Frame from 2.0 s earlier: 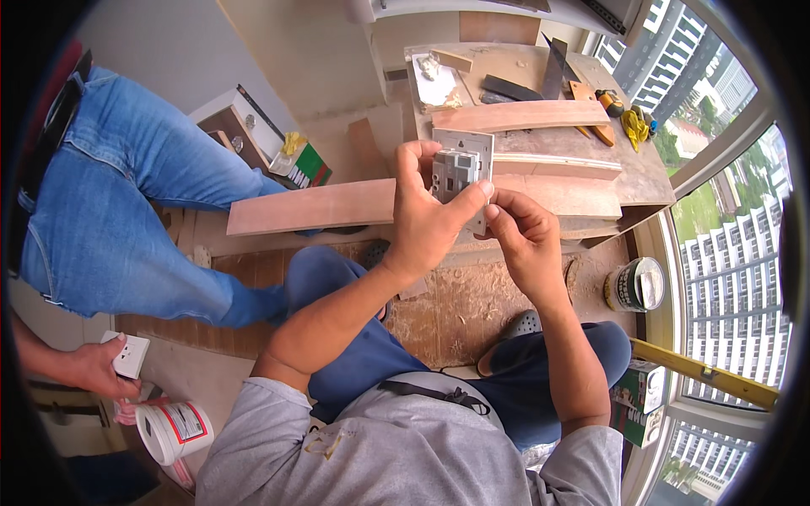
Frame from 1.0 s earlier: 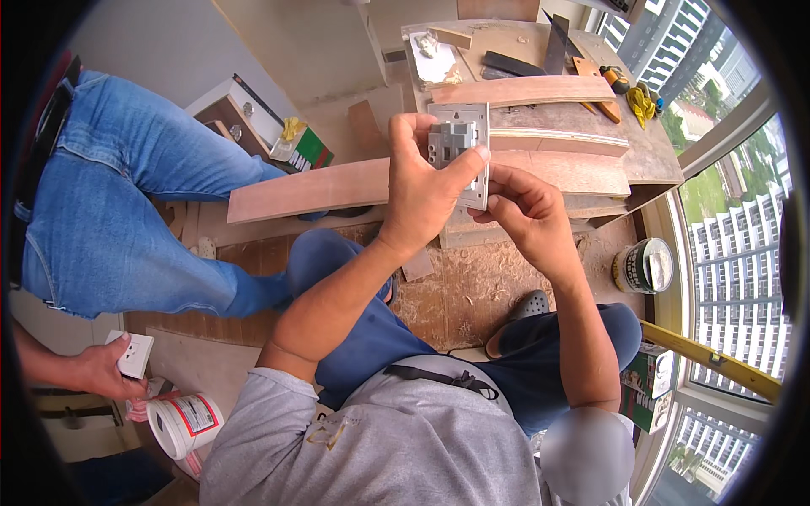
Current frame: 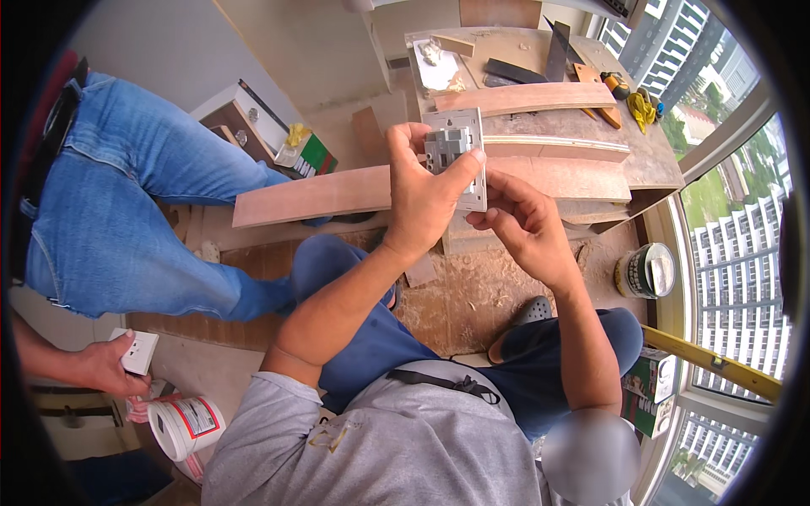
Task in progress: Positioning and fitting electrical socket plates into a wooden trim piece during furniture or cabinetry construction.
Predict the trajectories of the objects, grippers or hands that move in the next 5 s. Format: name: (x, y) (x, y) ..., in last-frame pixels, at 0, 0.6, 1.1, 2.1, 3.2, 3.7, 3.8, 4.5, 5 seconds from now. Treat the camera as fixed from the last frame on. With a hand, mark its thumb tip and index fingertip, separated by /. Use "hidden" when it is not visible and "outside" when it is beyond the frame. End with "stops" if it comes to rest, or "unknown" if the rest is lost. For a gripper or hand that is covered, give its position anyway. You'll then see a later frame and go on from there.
white electrical socket plate: (454, 154) (453, 152) (452, 152) (458, 154) (448, 143) (495, 98) (499, 104) (498, 105) (503, 111)
left hand: (473, 151)/(430, 128) (472, 150)/(428, 128) (471, 152)/(428, 122) (472, 140)/(434, 123) (420, 113)/(427, 117) (474, 67)/(468, 69) (479, 72)/(472, 74) (484, 77)/(460, 87) (486, 82)/(470, 91)
right hand: (494, 207)/(474, 169) (493, 205)/(474, 165) (492, 200)/(474, 161) (500, 193)/(491, 151) (475, 187)/(474, 161) (524, 146)/(527, 114) (527, 147)/(530, 115) (525, 144)/(526, 117) (531, 157)/(532, 131)

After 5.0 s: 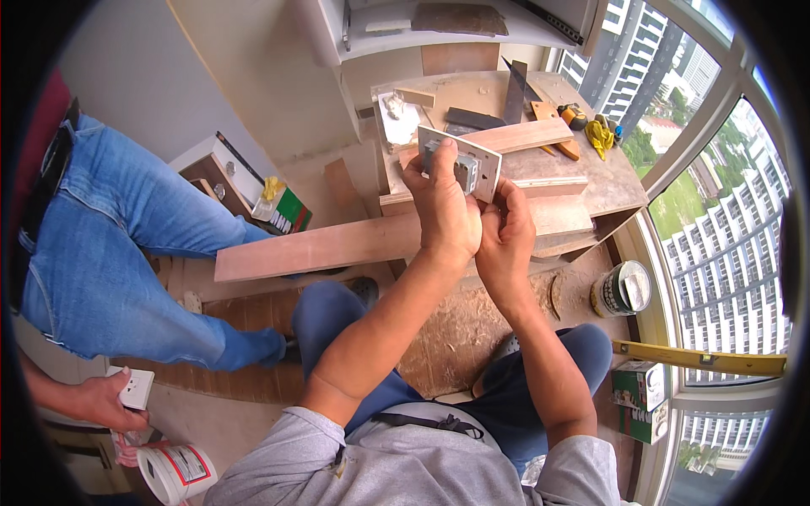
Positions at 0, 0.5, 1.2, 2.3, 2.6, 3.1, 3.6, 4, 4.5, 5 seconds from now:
white electrical socket plate: (461, 163) (449, 165) (461, 172) (404, 133) (416, 141) (457, 152) (480, 169) (481, 160) (474, 162) (471, 166)
left hand: (443, 138)/(429, 146) (444, 137)/(416, 143) (442, 134)/(445, 139) (388, 122)/(376, 130) (398, 125)/(386, 132) (428, 141)/(421, 143) (446, 168)/(445, 163) (441, 167)/(438, 162) (436, 157)/(438, 144) (440, 157)/(444, 149)
right hand: (490, 203)/(489, 179) (481, 206)/(479, 181) (498, 192)/(488, 192) (478, 187)/(460, 139) (467, 209)/(452, 172) (497, 174)/(492, 166) (522, 172)/(515, 156) (525, 170)/(519, 157) (522, 167)/(513, 152) (520, 167)/(509, 153)

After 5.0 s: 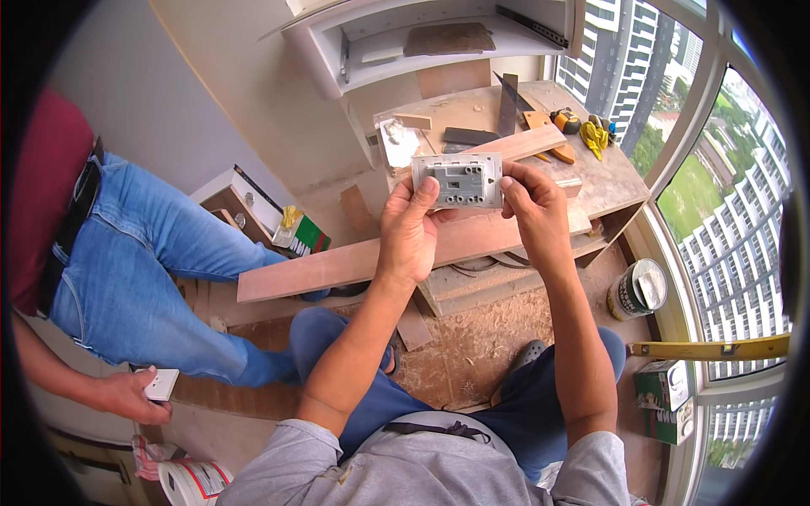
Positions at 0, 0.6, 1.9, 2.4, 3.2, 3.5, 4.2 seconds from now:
white electrical socket plate: (458, 181) (457, 173) (582, 160) (572, 184) (551, 196) stops
left hand: (427, 175)/(432, 167) (434, 178)/(432, 159) (515, 317)/(530, 289) (512, 333)/(528, 300) (504, 339)/(522, 300) stops
right hand: (504, 176)/(494, 164) (508, 168)/(496, 160) (609, 151)/(602, 141) (603, 168)/(596, 159) (588, 173)/(581, 165) stops

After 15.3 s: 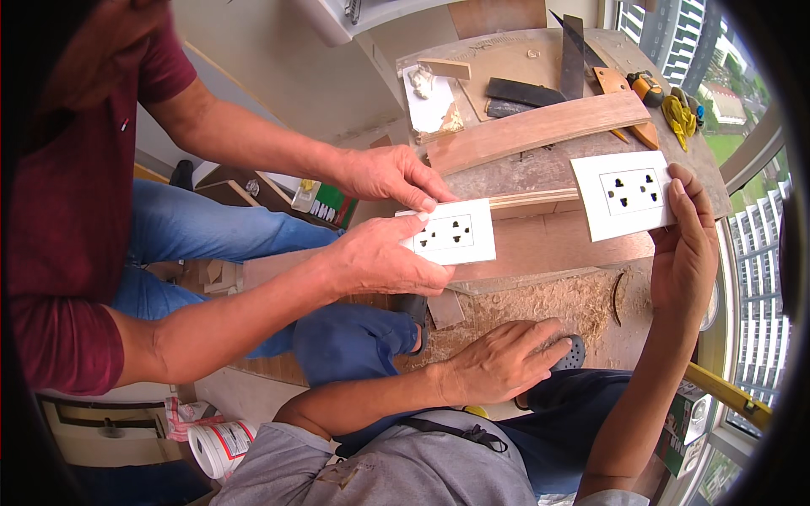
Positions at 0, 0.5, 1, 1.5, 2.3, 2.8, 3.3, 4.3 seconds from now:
white electrical socket plate: (625, 194) (627, 194) (626, 192) (646, 186) (651, 161) (657, 166) (658, 172) (656, 180)
left hand: (542, 372)/(566, 339) (542, 373)/(565, 339) (542, 372)/(565, 339) (543, 380)/(564, 348) (547, 375)/(560, 347) (557, 366)/(569, 344) (549, 365)/(553, 358) (550, 359)/(554, 346)
right hand: (680, 182)/(671, 166) (680, 184)/(671, 165) (680, 183)/(671, 165) (693, 183)/(686, 166) (704, 167)/(697, 150) (710, 171)/(704, 155) (715, 178)/(709, 160) (703, 181)/(697, 165)

